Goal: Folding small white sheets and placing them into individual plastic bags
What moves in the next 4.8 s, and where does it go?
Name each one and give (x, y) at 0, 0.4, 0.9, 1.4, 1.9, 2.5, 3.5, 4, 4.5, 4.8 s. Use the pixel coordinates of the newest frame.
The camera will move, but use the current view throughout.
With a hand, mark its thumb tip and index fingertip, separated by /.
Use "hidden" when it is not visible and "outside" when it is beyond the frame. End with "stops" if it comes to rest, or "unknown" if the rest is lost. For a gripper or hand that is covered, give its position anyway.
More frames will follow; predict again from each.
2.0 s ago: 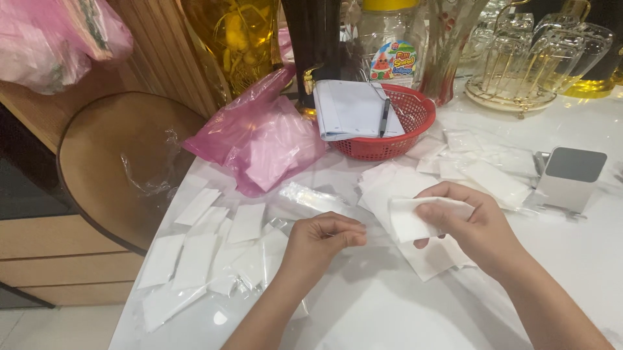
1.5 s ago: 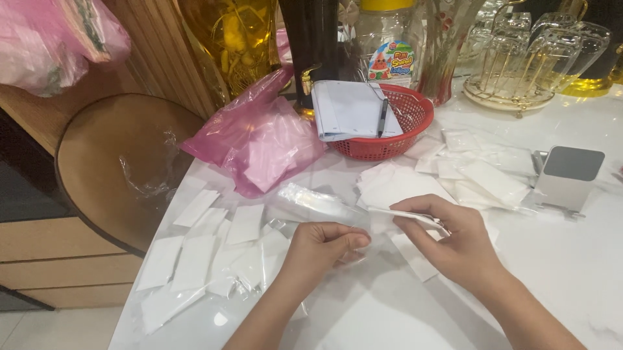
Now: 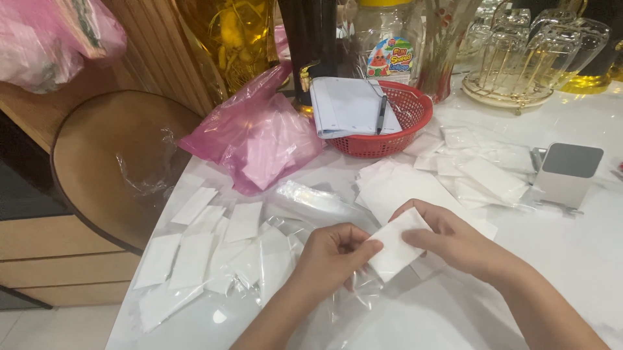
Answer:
white paper sheet: (399, 243) (393, 255) (377, 269) (364, 291) (362, 277) (524, 174) (472, 178) stops
small clear plastic bag: (356, 287) (355, 294) (359, 288) (361, 295) (360, 281) (523, 174) (475, 179) stops
white paper sheet: hidden hidden hidden hidden hidden (418, 214) (423, 215) (364, 258) (368, 242) (376, 259)
left hand: (380, 243)/(374, 253) (378, 272)/(393, 258) (375, 257)/(379, 263) (379, 265)/(385, 268) (382, 283)/(371, 222) (378, 259)/(367, 213) (375, 263)/(373, 227) (358, 228)/(346, 201) (356, 226)/(360, 211) (343, 226)/(361, 213)
right hand: (402, 235)/(391, 235) (403, 231)/(401, 241) (383, 251)/(407, 257) (386, 267)/(387, 284) (385, 256)/(388, 268) (506, 164)/(544, 154) (452, 198)/(459, 189) (376, 239)/(385, 235) (387, 226)/(379, 232) (410, 224)/(382, 222)

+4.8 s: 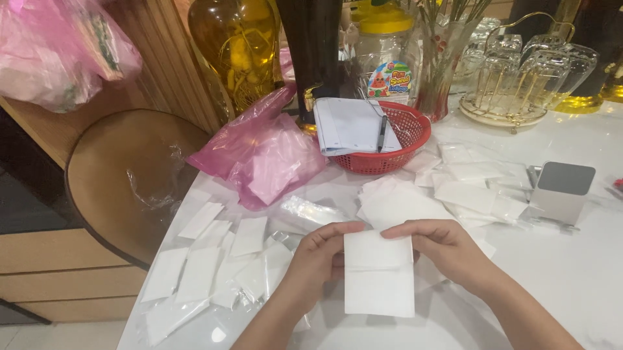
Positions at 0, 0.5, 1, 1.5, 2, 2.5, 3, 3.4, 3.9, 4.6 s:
white paper sheet: (379, 272) (376, 270) (372, 249) (372, 240) (384, 258) (420, 226) (385, 265) (395, 265) (426, 223) (404, 237)
small clear plastic bag: hidden hidden hidden hidden (320, 219) (332, 228) (354, 260) (353, 279) (361, 263) (358, 262)
left hand: (347, 241)/(364, 228) (362, 240)/(373, 225) (367, 248)/(374, 240) (361, 251)/(361, 234) (363, 242)/(362, 252) (351, 248)/(350, 254) (351, 234)/(367, 245) (358, 231)/(372, 245) (371, 250)/(370, 247) (373, 246)/(376, 245)
right hand: (411, 239)/(384, 237) (409, 235)/(382, 237) (395, 240)/(380, 230) (392, 246)/(378, 232) (379, 257)/(389, 250) (420, 220)/(411, 223) (380, 262)/(367, 262) (390, 253)/(374, 255) (419, 219)/(412, 223) (386, 238)/(385, 238)

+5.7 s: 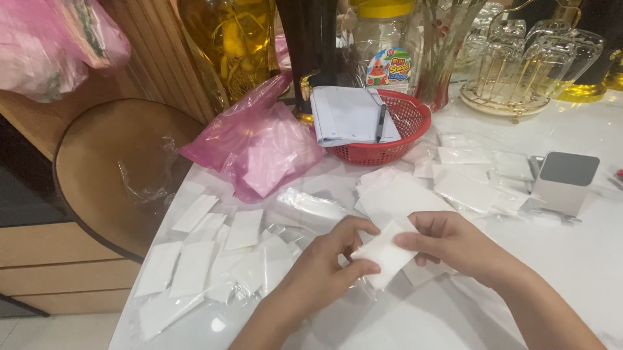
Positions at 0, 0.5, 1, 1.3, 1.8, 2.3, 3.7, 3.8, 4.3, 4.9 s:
white paper sheet: (386, 254) (369, 291) (345, 313) (363, 283) (434, 194) (469, 204) stops
small clear plastic bag: (358, 282) (361, 301) (344, 316) (361, 288) (435, 194) (471, 207) stops
white paper sheet: hidden hidden hidden hidden (418, 232) (418, 232) (387, 271) (386, 270) (379, 255) (372, 237)
left hand: (376, 269)/(377, 238) (382, 274)/(382, 280) (384, 277)/(387, 278) (374, 282)/(370, 232) (374, 260)/(367, 227) (367, 254)/(366, 231) (341, 232)/(355, 212) (345, 221)/(354, 215) (357, 233)/(364, 225) (361, 244)/(358, 222)
right hand: (397, 239)/(406, 249) (383, 267)/(389, 285) (374, 301)/(389, 308) (392, 245)/(376, 246) (459, 184)/(469, 164) (405, 224)/(430, 193) (402, 234)/(382, 236) (405, 234)/(382, 236) (392, 244)/(377, 211) (385, 241)/(375, 220)

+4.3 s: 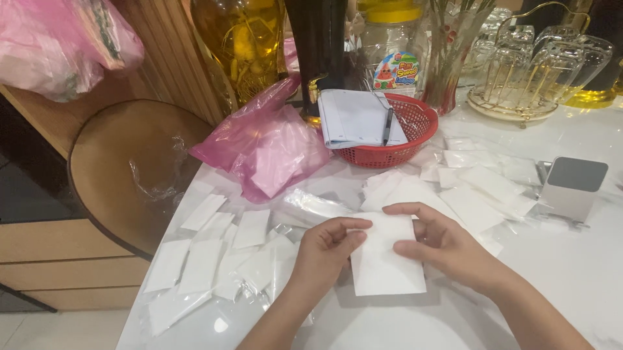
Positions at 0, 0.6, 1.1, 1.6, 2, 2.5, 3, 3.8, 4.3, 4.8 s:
white paper sheet: (386, 255) (380, 237) (381, 249) (396, 252) (420, 238) (404, 253) (400, 255) (443, 214) (423, 220) (426, 215)
small clear plastic bag: hidden hidden hidden (324, 212) (339, 219) (356, 235) (356, 245) (359, 253) (367, 252) (366, 252)
left hand: (364, 234)/(371, 226) (367, 245)/(365, 223) (363, 235)/(358, 242) (380, 245)/(374, 236) (353, 240)/(356, 242) (345, 226)/(343, 228) (357, 232)/(342, 236) (365, 238)/(368, 236) (375, 248)/(376, 234) (374, 247)/(374, 232)
right hand: (398, 246)/(384, 212) (391, 242)/(382, 221) (398, 231)/(400, 251) (387, 250)/(380, 242) (408, 231)/(399, 229) (393, 252)/(382, 251) (392, 253)/(380, 251) (441, 211)/(428, 204) (420, 213)/(415, 214) (427, 216)/(418, 206)

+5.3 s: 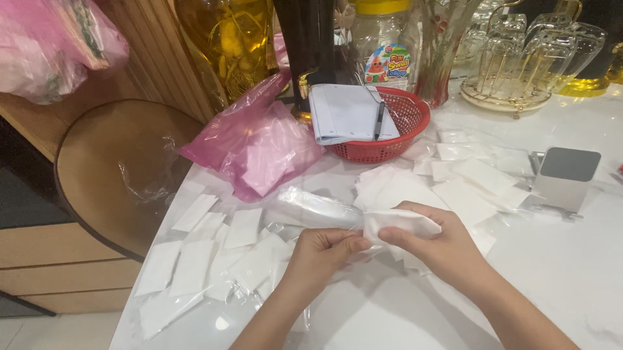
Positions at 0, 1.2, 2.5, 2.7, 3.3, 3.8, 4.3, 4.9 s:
white paper sheet: (399, 227) (392, 247) (391, 245) (384, 255) (350, 292) (340, 303) (386, 249) (467, 201)
small clear plastic bag: (354, 255) (351, 263) (350, 290) (349, 301) (342, 303) (340, 306) (382, 254) (469, 203)
left hand: (370, 240)/(375, 240) (367, 244)/(374, 246) (375, 256)/(368, 233) (374, 277)/(389, 262) (376, 269)/(376, 271) (380, 285)/(382, 236) (376, 272)/(373, 254) (361, 251)/(365, 246)
right hand: (379, 229)/(385, 231) (379, 248)/(382, 249) (396, 235)/(391, 239) (390, 239)/(399, 252) (378, 267)/(401, 283) (374, 282)/(384, 295) (398, 221)/(390, 204) (408, 221)/(415, 197)

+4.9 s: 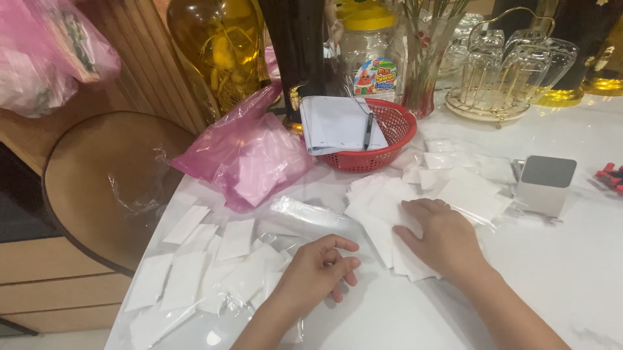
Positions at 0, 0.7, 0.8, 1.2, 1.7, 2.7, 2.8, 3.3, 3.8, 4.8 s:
white paper sheet: (401, 222) (402, 191) (373, 207) (347, 241) (363, 270) (362, 246) (364, 244) (358, 235) (362, 252) (403, 235)
left hand: (354, 260)/(358, 255) (367, 255)/(360, 231) (366, 258)/(355, 220) (334, 228)/(342, 226) (346, 239)/(353, 227) (344, 243)/(341, 205) (352, 251)/(362, 231) (350, 250)/(353, 232) (346, 245)/(347, 243) (353, 257)/(350, 251)
right hand: (400, 229)/(405, 205) (414, 205)/(411, 203) (388, 223)/(381, 221) (373, 229)/(366, 213) (377, 244)/(369, 254) (379, 241)/(365, 234) (382, 238)/(370, 233) (379, 245)/(367, 227) (384, 235)/(374, 241) (402, 226)/(395, 225)

